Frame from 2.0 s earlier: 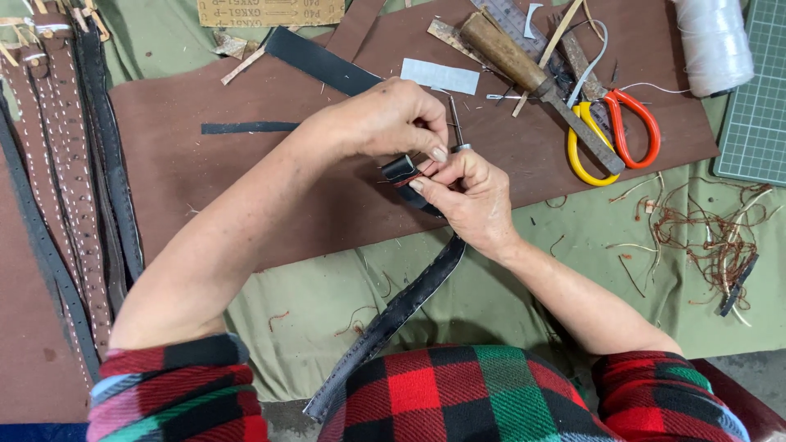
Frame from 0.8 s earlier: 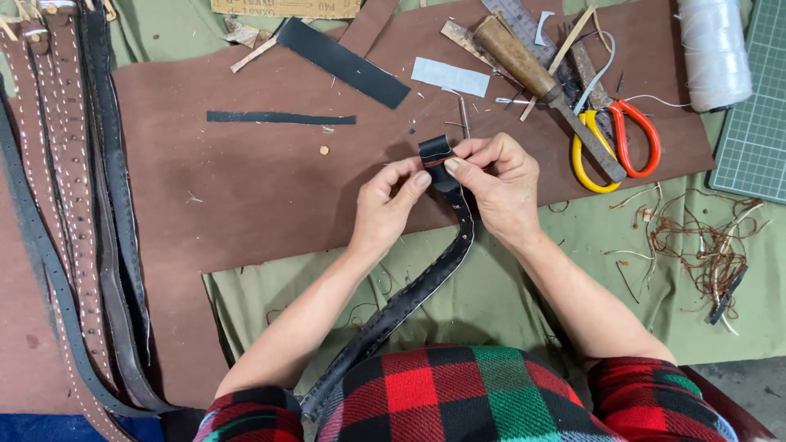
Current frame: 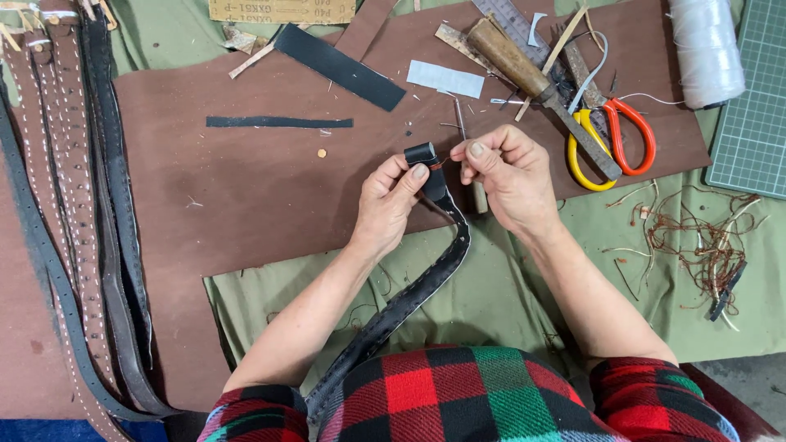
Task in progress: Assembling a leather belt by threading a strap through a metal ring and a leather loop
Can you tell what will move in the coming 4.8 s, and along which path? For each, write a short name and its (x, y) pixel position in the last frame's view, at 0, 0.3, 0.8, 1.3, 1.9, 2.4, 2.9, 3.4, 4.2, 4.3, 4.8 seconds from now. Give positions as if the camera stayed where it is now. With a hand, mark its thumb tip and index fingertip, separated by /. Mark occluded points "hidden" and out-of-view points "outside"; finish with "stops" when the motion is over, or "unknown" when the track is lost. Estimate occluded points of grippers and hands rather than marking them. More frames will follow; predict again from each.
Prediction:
long black leather belt strap: (445, 266) (447, 270) (443, 281) (437, 289) stops
reddish-brown thread: (440, 163) (445, 157) (433, 161) (416, 170) stops
left hand: (423, 165)/(426, 167) (420, 165)/(427, 162) (400, 165)/(410, 163) (402, 170)/(414, 168) (400, 172)/(414, 168) (401, 170)/(414, 168) (401, 170)/(413, 167) (403, 170)/(412, 166) (402, 166)/(408, 168) stops
right hand: (469, 143)/(471, 151) (471, 139)/(472, 148) (462, 156)/(462, 157) (433, 155)/(446, 159) (427, 159)/(440, 156) (422, 190)/(419, 165) (420, 182)/(418, 172) (435, 167)/(427, 152) (423, 186)/(417, 160) (422, 186)/(414, 158) (426, 182)/(417, 174)

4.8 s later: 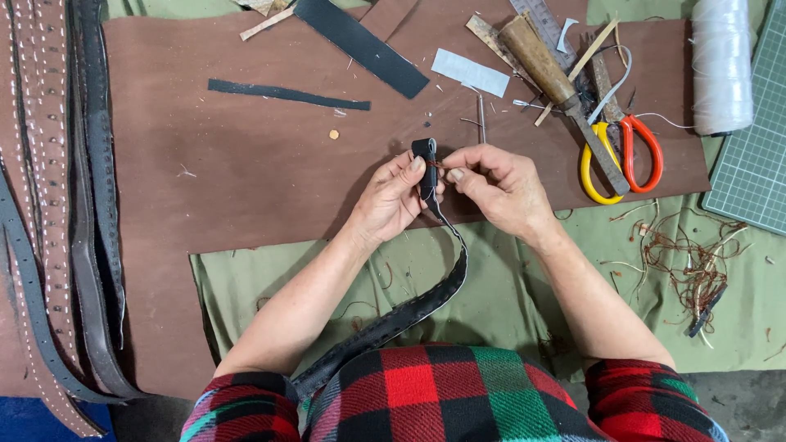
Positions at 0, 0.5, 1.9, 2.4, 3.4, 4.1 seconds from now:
right hand: (448, 176)/(440, 168) (458, 162)/(455, 154) (461, 164)/(455, 150) (461, 165)/(454, 152) (463, 175)/(453, 174) (469, 151)/(458, 149)

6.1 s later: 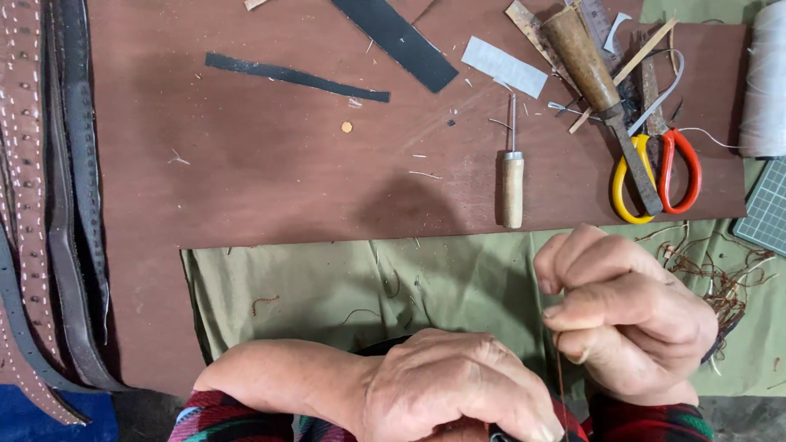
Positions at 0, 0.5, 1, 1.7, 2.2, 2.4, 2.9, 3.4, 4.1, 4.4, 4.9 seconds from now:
long black leather belt strap: (387, 346) (413, 340) (418, 325) (414, 331) (407, 318) (422, 319) (474, 323) (470, 318) (475, 319) (470, 319) (468, 315)
reddish-brown thread: (559, 368) hidden hidden hidden hidden hidden (493, 207) (468, 170) (460, 183) (449, 181) (438, 178)
left hand: outside/(540, 425) (516, 331)/(495, 329) outside/(523, 426) (507, 432)/(529, 430) outside/(551, 427) (520, 437)/(559, 418) (478, 211)/(483, 203) (456, 166)/(463, 163) (451, 180)/(458, 177) (445, 175)/(448, 173) (434, 178)/(438, 175)
right hand: (564, 338)/(558, 312) (556, 361)/(575, 355) outside/(555, 424) (561, 431)/(550, 418) (594, 429)/(568, 424) (606, 419)/(572, 413) (514, 222)/(510, 215) (481, 175)/(481, 181) (475, 183)/(482, 188) (461, 185)/(468, 188) (451, 186)/(455, 187)

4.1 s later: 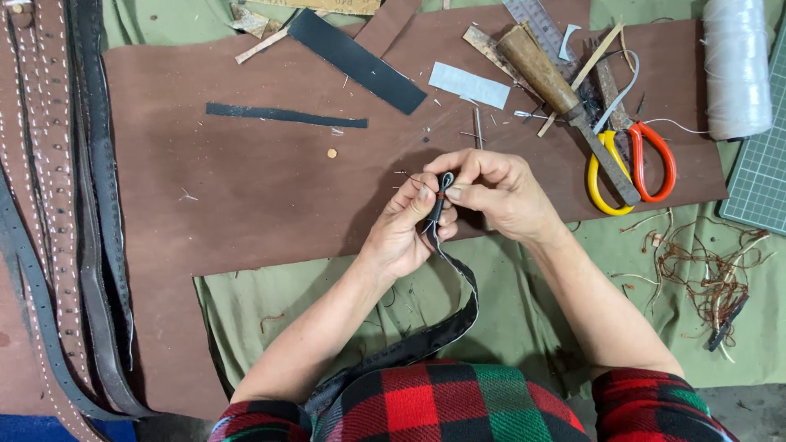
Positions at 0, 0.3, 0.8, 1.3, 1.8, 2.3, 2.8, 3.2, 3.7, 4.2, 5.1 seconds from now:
long black leather belt strap: (463, 317) (459, 317) (458, 314) (455, 312) (432, 296) (440, 295) stops
reddish-brown thread: (437, 192) (428, 190) (418, 189) (417, 183) (417, 184) (416, 184) (415, 185) (408, 177) hidden hidden hidden
left hand: (429, 189)/(436, 186) (424, 186)/(427, 184) (413, 189)/(416, 187) (402, 181)/(409, 183) (403, 175)/(403, 162) (399, 177)/(405, 176) (398, 175)/(405, 175) (399, 175)/(405, 176) (396, 179)/(400, 174) (395, 183)/(400, 175) (385, 181)/(397, 175)
right hand: (450, 190)/(458, 194) (438, 193)/(444, 195) (432, 195)/(436, 196) (428, 186)/(431, 191) (426, 188)/(423, 186) (404, 167)/(401, 168) (433, 163)/(423, 149) (417, 178)/(412, 170) (416, 192)/(405, 185) (416, 183)/(407, 174) (415, 186)/(408, 174)

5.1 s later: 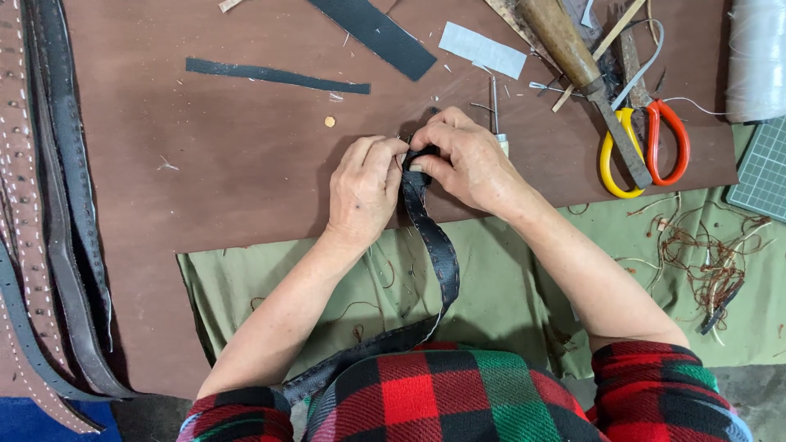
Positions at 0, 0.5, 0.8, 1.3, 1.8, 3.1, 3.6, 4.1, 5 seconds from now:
long black leather belt strap: (448, 280) (456, 277) (460, 274) (465, 275) (469, 273) (469, 282) (466, 284) (469, 282) (472, 278)
left hand: (389, 155)/(403, 148) (390, 155)/(406, 153) (391, 154)/(407, 155) (394, 156)/(407, 156) (394, 161)/(406, 162) (382, 171)/(391, 175) (386, 168)/(394, 163) (384, 163)/(389, 157) (417, 150)/(424, 154)
right hand: (421, 161)/(414, 148) (421, 153)/(407, 139) (423, 150)/(404, 146) (423, 152)/(411, 148) (439, 154)/(426, 150) (453, 144)/(445, 140) (444, 146)/(435, 140) (430, 165)/(423, 165) (449, 171)/(441, 175)

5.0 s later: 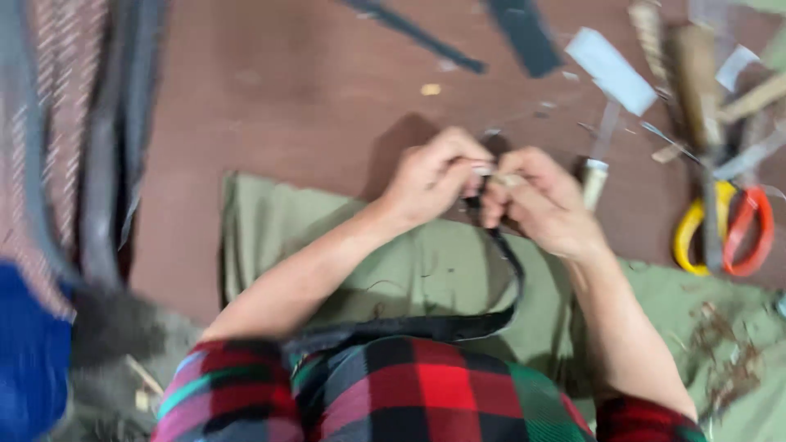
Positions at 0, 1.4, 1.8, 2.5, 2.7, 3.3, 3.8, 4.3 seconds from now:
long black leather belt strap: (512, 301) (497, 269) (499, 268) (503, 288) (501, 298) stops
left hand: (481, 157)/(488, 163) (474, 116)/(479, 116) (478, 117)/(480, 122) (487, 129)/(483, 113) (489, 139)/(475, 133) (497, 157)/(499, 151) (490, 148)/(494, 146) (489, 156)/(493, 146)
right hand: (507, 184)/(498, 186) (508, 155)/(502, 162) (499, 142)/(493, 167) (527, 134)/(516, 151) (517, 149)/(512, 160) (524, 143)/(511, 141) (501, 154)/(496, 144) (499, 160)/(497, 155)

